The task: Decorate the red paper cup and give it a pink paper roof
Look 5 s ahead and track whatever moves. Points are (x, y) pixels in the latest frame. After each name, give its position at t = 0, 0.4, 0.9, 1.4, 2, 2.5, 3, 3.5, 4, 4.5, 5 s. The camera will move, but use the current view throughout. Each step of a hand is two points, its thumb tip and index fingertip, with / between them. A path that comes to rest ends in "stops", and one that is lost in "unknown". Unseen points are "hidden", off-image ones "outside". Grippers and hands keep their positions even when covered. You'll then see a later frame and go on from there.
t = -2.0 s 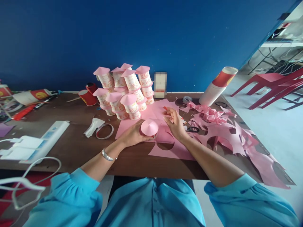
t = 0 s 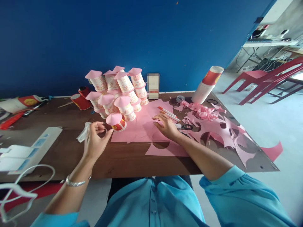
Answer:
open red paper cup: (213, 76) (213, 76) (213, 76) (213, 76) (213, 76) (213, 76) (213, 76) (210, 74) (207, 74) (205, 73) (221, 52)
black-handled scissors: (184, 127) (184, 127) (176, 125) (182, 128) stops
left hand: (112, 129)/(104, 124) (149, 130)/(150, 130) (156, 122)/(157, 124) (156, 123)/(157, 124) (155, 123)/(156, 123) (155, 122)/(156, 123) (178, 95)/(178, 86) (209, 73)/(212, 68) (207, 70)/(207, 68) (204, 72)/(205, 68) (216, 50)/(216, 39)
right hand: (154, 122)/(152, 121) (157, 119)/(156, 120) (173, 126)/(171, 124) (176, 112)/(174, 110) (174, 113)/(171, 111) (207, 76)/(228, 61) (194, 86)/(203, 77) (192, 88)/(202, 76) (196, 87)/(200, 77) (201, 85)/(198, 78) (200, 83)/(199, 83)

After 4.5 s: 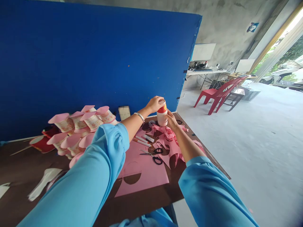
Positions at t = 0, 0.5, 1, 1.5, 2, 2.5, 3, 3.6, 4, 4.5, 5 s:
open red paper cup: (162, 107) (165, 96) (129, 131) (118, 157) (121, 156) (146, 132) (155, 126) (156, 126) (153, 130) stops
left hand: (163, 103)/(164, 100) (164, 92)/(163, 85) (121, 127)/(130, 128) (115, 158)/(119, 148) (122, 166)/(122, 155) (117, 168)/(119, 168) (105, 178)/(109, 172) (123, 187)/(127, 189) (120, 184)/(122, 187) (119, 181)/(122, 183) (119, 182)/(120, 184)
right hand: (163, 114)/(162, 108) (164, 111)/(164, 110) (139, 139)/(143, 120) (116, 166)/(121, 150) (119, 167)/(124, 150) (145, 138)/(151, 124) (153, 131)/(157, 117) (154, 132)/(158, 119) (152, 131)/(149, 118) (135, 127)/(130, 119) (145, 156)/(141, 154)

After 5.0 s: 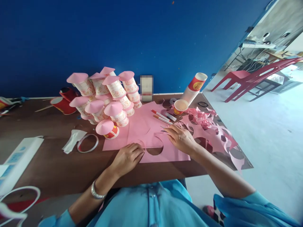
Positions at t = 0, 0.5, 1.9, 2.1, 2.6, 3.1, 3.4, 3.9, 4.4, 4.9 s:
pink paper sheet with round cutouts: (166, 149) (166, 149) (167, 151) (166, 151) (167, 161) (158, 165) (150, 164) (145, 150) (156, 140) (153, 148)
black-handled scissors: (175, 133) (175, 133) (166, 132) (165, 133) hidden hidden hidden (183, 139) stops
left hand: (143, 152)/(144, 153) (149, 158)/(150, 155) (149, 161)/(149, 163) (149, 161)/(149, 164) (147, 171)/(148, 174) (130, 157)/(137, 160) (126, 153)/(131, 154) (130, 140)/(142, 139) (145, 142)/(154, 138) (144, 146)/(147, 136)
right hand: (168, 132)/(163, 130) (163, 148)/(160, 145) (172, 133)/(169, 133) (172, 133)/(170, 132) (149, 141)/(149, 137) (162, 136)/(160, 135) (157, 139)/(147, 136) (164, 150)/(162, 149) (158, 143)/(159, 146) (163, 145)/(164, 143)

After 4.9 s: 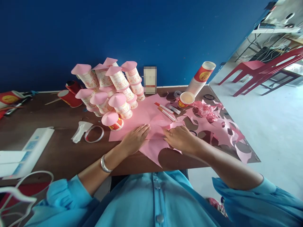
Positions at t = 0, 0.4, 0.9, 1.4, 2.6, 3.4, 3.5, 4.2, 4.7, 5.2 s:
thin tape ring: (94, 134) (94, 134) (94, 134) (94, 134) (94, 134) (94, 135) (97, 135) (146, 128) stops
white marker pen: (167, 115) (167, 115) (167, 115) (167, 115) (167, 115) (167, 115) (167, 115) (167, 115) (167, 115) (173, 106)
pink paper sheet with round cutouts: (156, 140) (156, 134) (163, 137) (157, 133) (160, 132) stops
left hand: (148, 139)/(150, 129) (146, 137)/(153, 124) (149, 135)/(151, 124) (149, 135)/(149, 125) (150, 134)/(154, 126) (98, 140)/(99, 140) (97, 142)/(99, 144) (142, 134)/(143, 137) (142, 130)/(143, 121) (145, 127)/(149, 118)
right hand: (166, 137)/(167, 136) (168, 131)/(168, 135) (161, 135)/(163, 134) (169, 129)/(164, 125) (167, 121)/(163, 119) (176, 124)/(176, 118) (176, 123)/(176, 118) (167, 132)/(165, 132) (167, 128)/(166, 127) (181, 114)/(180, 114)

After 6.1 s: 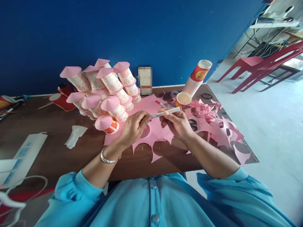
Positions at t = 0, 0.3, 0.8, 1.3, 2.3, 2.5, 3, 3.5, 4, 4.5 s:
white marker pen: (167, 112) (208, 98) (188, 109) (175, 113) (159, 117) (154, 127) (160, 124) (139, 112) (131, 119) (137, 114)
small orange pen cap: (150, 118) (157, 116) (166, 113) stops
left hand: (151, 116)/(151, 122) (147, 110)/(146, 116) (156, 120)/(160, 116) (137, 142)/(141, 134) (128, 136)/(130, 134) (133, 143)/(138, 141) (156, 155)/(152, 128) stops
right hand: (162, 113)/(156, 115) (202, 96)/(194, 101) (187, 107)/(186, 108) (172, 111)/(172, 112) (155, 121)/(152, 121) (151, 131)/(147, 131) (157, 126)/(150, 121) (132, 113)/(139, 113) (127, 121)/(132, 120) (133, 117)/(137, 116)

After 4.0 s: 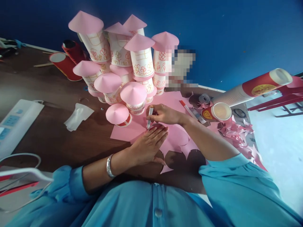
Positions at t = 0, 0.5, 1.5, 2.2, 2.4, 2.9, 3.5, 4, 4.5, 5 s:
white marker pen: (150, 117) (158, 113) (182, 129) (178, 153) (196, 150) (171, 148) (173, 148) (155, 159) (149, 147) (163, 156)
left hand: (166, 165)/(169, 133) (165, 166)/(169, 133) (165, 159)/(170, 132) (165, 155)/(170, 132) (165, 156)/(170, 132) (161, 148)/(169, 134) (152, 136)/(163, 125) stops
right hand: (146, 119)/(151, 119) (154, 115)/(158, 114) (178, 128)/(179, 131) (177, 152)/(175, 151) (188, 153)/(186, 149) (172, 152)/(165, 148) (173, 154)/(167, 151) (156, 167)/(153, 163) (149, 154)/(149, 155) (166, 159)/(161, 157)

